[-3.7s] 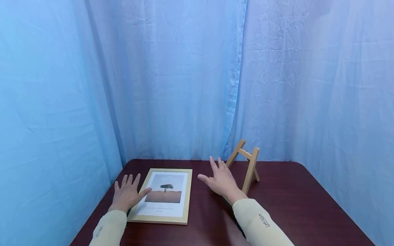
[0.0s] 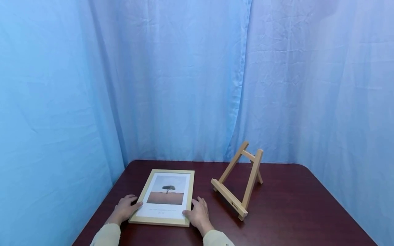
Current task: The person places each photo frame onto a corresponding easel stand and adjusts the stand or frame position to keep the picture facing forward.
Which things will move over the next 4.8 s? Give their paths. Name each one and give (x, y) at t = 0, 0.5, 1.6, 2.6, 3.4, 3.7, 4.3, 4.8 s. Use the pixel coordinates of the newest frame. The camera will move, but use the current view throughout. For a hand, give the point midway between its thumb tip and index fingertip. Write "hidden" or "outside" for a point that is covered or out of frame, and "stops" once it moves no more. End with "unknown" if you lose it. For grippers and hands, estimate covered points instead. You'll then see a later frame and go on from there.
wooden photo frame with tree picture: (166, 196) (166, 196) (166, 189) (171, 176) (177, 167) (177, 164) (180, 158) (185, 155)
left hand: (144, 198) (144, 199) (144, 194) (149, 184) (153, 175) (153, 173) (157, 168) (162, 163)
right hand: (191, 204) (191, 205) (192, 198) (200, 188) (205, 180) (206, 178) (211, 173) (215, 170)

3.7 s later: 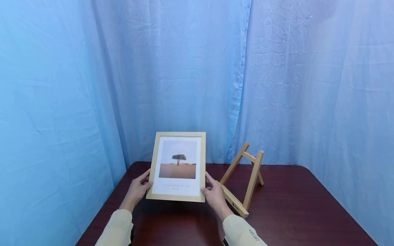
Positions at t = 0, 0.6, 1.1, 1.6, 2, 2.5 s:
wooden photo frame with tree picture: (179, 165) (182, 159) (187, 156) (193, 154) (198, 153) (203, 152)
left hand: (155, 174) (159, 169) (163, 165) (169, 162) (174, 161) (179, 158)
right hand: (207, 179) (212, 174) (216, 171) (221, 171) (226, 171) (232, 171)

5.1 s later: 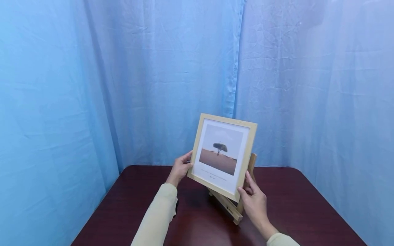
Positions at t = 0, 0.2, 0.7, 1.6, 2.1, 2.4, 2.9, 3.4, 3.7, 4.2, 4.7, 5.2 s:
wooden photo frame with tree picture: (220, 156) (222, 156) (226, 158) (232, 162) (233, 165) (234, 166) (234, 167) (236, 170) (238, 171) (238, 170) (236, 170) (234, 169)
left hand: (196, 156) (198, 156) (201, 155) (208, 158) (212, 159) (213, 160) (214, 161) (215, 163) (216, 164) (215, 164) (213, 165) (211, 165)
right hand: (245, 179) (247, 179) (249, 182) (254, 189) (252, 193) (251, 194) (251, 196) (253, 199) (255, 199) (256, 198) (256, 197) (257, 194)

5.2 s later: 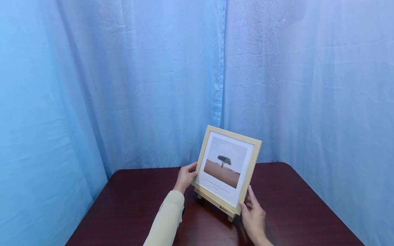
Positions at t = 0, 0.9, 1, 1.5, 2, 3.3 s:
wooden photo frame with tree picture: (224, 168) (218, 166) (218, 167) (216, 167) (214, 167) (208, 167)
left hand: (201, 166) (195, 169) (194, 169) (192, 171) (189, 172) (184, 178)
right hand: (248, 192) (245, 187) (246, 187) (245, 184) (244, 183) (239, 179)

